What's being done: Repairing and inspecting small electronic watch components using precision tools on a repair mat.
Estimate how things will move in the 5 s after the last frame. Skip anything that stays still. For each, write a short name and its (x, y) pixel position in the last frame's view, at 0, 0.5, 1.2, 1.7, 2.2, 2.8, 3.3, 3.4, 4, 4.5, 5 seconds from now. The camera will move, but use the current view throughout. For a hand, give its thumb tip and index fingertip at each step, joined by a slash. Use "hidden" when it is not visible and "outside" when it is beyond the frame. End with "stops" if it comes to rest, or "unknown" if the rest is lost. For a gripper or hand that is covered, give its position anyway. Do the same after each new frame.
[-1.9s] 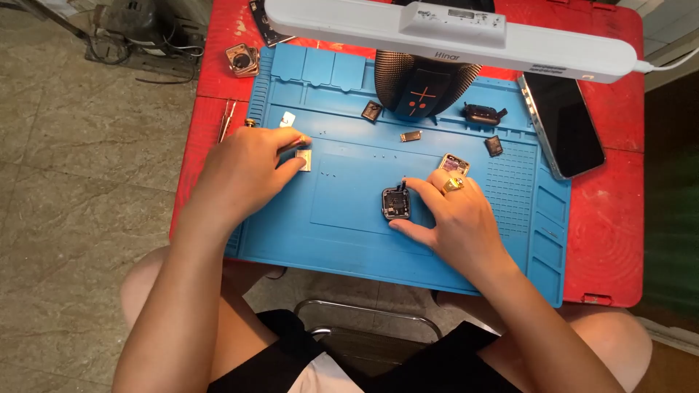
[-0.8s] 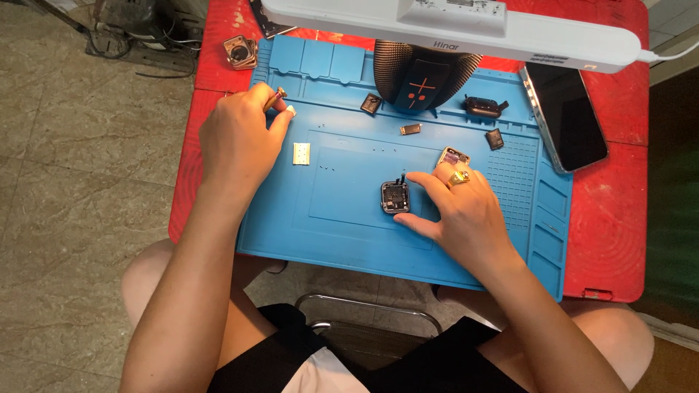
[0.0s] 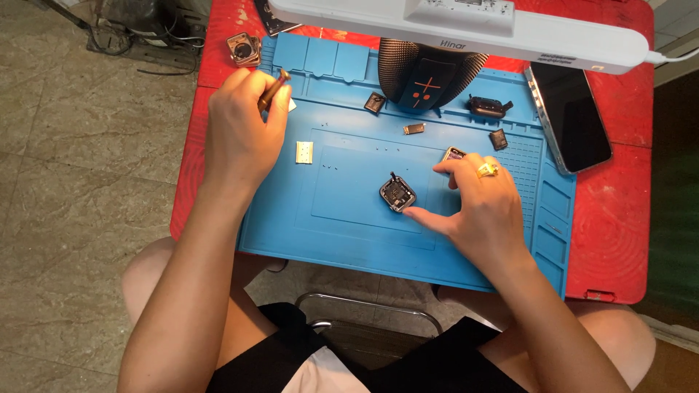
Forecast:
brown precision screwdriver: (271, 93) (374, 148) (377, 155) (382, 160) (378, 157) (343, 133) (339, 133) (339, 135) (369, 180) (362, 169) (354, 161)
small oblong watch component: (414, 129) (414, 129) (414, 129) (414, 129) (414, 129) (414, 129) (415, 131) (414, 137) (411, 190) hidden hidden
left hand: (283, 88)/(269, 112) (378, 141)/(385, 147) (377, 144)/(382, 149) (382, 149)/(387, 154) (378, 144)/(383, 150) (340, 112)/(349, 125) (336, 114)/(343, 125) (334, 110)/(345, 125) (395, 177)/(406, 177) (386, 178)/(386, 174) (382, 172)/(385, 167)
right hand: (406, 209)/(440, 175) (455, 170)/(443, 169) (418, 190)/(419, 186) (418, 189)/(422, 192) (421, 185)/(422, 190) (443, 141)/(434, 134) (421, 137)/(427, 133) (423, 139)/(427, 137) (416, 192)/(416, 190) (396, 206)/(412, 169) (403, 218)/(399, 168)

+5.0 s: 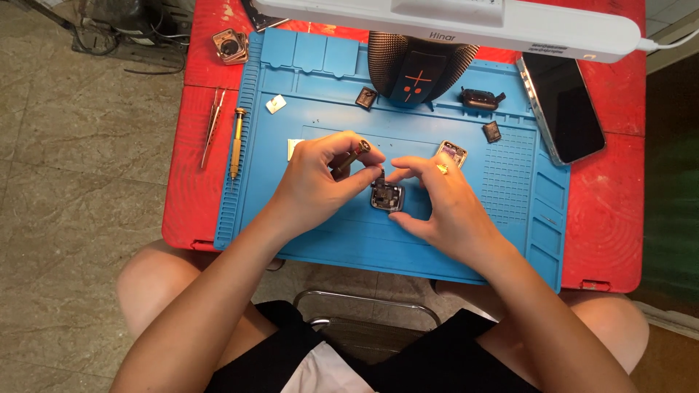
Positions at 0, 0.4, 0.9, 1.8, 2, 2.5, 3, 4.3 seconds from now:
brown precision screwdriver: (346, 159) (351, 162) (355, 172) (365, 166) (365, 167) (362, 170) (358, 166) (367, 179)
small oblong watch component: hidden hidden (399, 191) (400, 194) (408, 188) (401, 181) (382, 174) (401, 181)
left hand: (375, 170)/(378, 165) (382, 178)/(384, 168) (394, 179)/(391, 172) (401, 176)/(389, 179) (401, 179)/(393, 180) (393, 178)/(392, 172) (371, 174)/(370, 168) (382, 223)/(368, 185)
right hand: (397, 216)/(392, 165) (399, 210)/(392, 169) (400, 198)/(400, 192) (409, 199)/(392, 208) (410, 190)/(400, 206) (398, 207)/(398, 167) (393, 204)/(391, 165) (413, 180)/(415, 177)

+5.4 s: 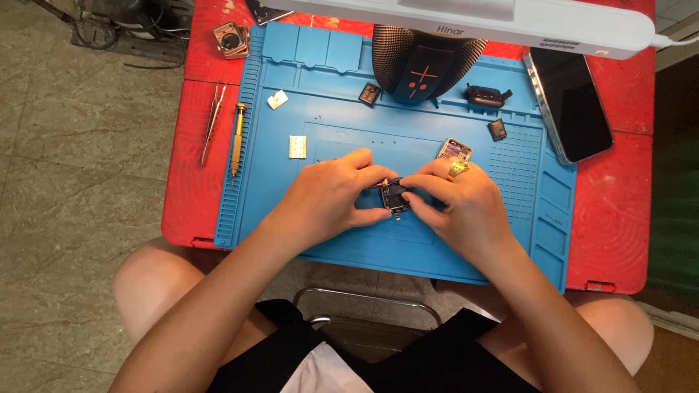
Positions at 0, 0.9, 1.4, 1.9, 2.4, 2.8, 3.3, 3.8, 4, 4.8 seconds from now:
brown precision screwdriver: (374, 186) (380, 188) (382, 190) (378, 190) (376, 186) (375, 186) (365, 171) (367, 177) (368, 179) (378, 182)
left hand: (384, 217)/(387, 182) (385, 211)/(380, 191) (383, 208)/(382, 193) (381, 208)/(382, 193) (386, 208)/(389, 183) (386, 210)/(389, 183) (374, 179)/(376, 174) (373, 180)/(375, 180) (375, 183)/(379, 181) (389, 210)/(390, 181)

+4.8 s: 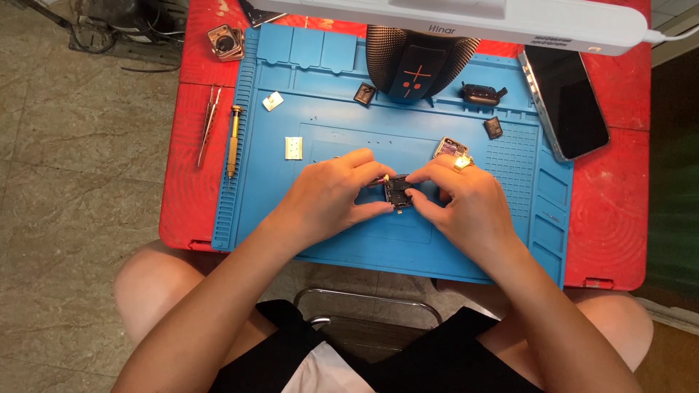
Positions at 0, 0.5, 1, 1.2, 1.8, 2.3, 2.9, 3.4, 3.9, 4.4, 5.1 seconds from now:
brown precision screwdriver: (375, 182) (375, 183) (374, 182) (374, 182) (380, 182) (382, 195) (384, 196) (375, 192) (370, 184) (372, 185) (381, 190)
left hand: (385, 210)/(386, 180) (386, 210)/(386, 180) (384, 209)/(386, 179) (385, 208)/(387, 179) (391, 217)/(390, 182) (386, 212)/(388, 192) (389, 217)/(386, 195) (386, 198)/(390, 188) (377, 185)/(383, 183) (385, 188)/(391, 184) (385, 195)/(385, 192)
right hand: (416, 191)/(412, 180) (413, 190)/(412, 180) (411, 189)/(410, 180) (410, 189)/(407, 180) (414, 186)/(407, 182) (411, 191)/(409, 178) (414, 193)/(413, 189) (413, 217)/(413, 180) (405, 215)/(398, 194) (403, 212)/(404, 211) (409, 214)/(406, 212)

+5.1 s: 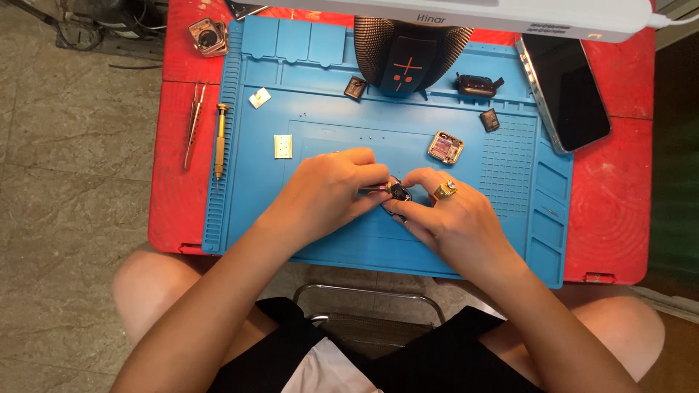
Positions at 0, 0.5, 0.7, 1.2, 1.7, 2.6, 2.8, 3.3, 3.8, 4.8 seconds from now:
brown precision screwdriver: (374, 188) (362, 178) (360, 181) (363, 185) (362, 184) (364, 181) (334, 157) (334, 146) (358, 158) (362, 163)
left hand: (378, 193)/(378, 190) (372, 173)/(373, 176) (372, 181)/(374, 181) (371, 187)/(373, 187) (370, 188)/(370, 187) (373, 186)/(375, 182) (356, 149)/(360, 176) (353, 170)/(354, 158) (383, 185)/(375, 163) (383, 186)/(377, 170)
right hand: (403, 211)/(400, 209) (398, 213)/(394, 204) (396, 209)/(392, 196) (399, 206)/(392, 192) (401, 203)/(393, 189) (400, 199)/(390, 198) (395, 200)/(391, 199) stops

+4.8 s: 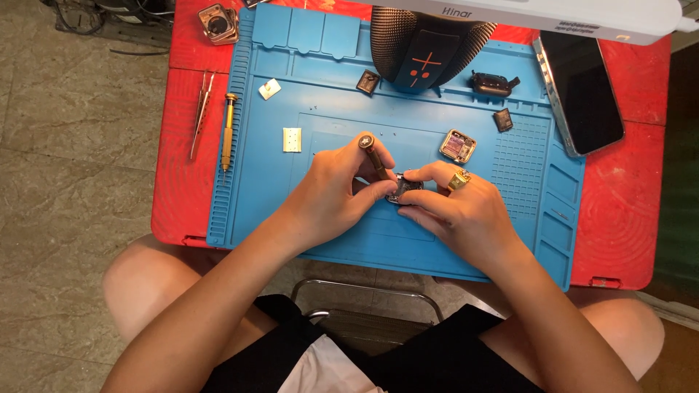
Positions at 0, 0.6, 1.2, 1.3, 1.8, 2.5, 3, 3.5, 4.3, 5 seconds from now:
brown precision screwdriver: (375, 159) (376, 162) (379, 167) (379, 167) (380, 168) (381, 172) (381, 171) (380, 169) (376, 170) (381, 181)
left hand: (395, 184)/(390, 167) (396, 184)/(391, 169) (394, 185)/(392, 173) (396, 187)/(391, 175) (396, 187)/(391, 178) (396, 191)/(393, 180) (396, 188)/(394, 177) (397, 189)/(392, 177) (399, 188)/(389, 181) (396, 193)/(395, 190)

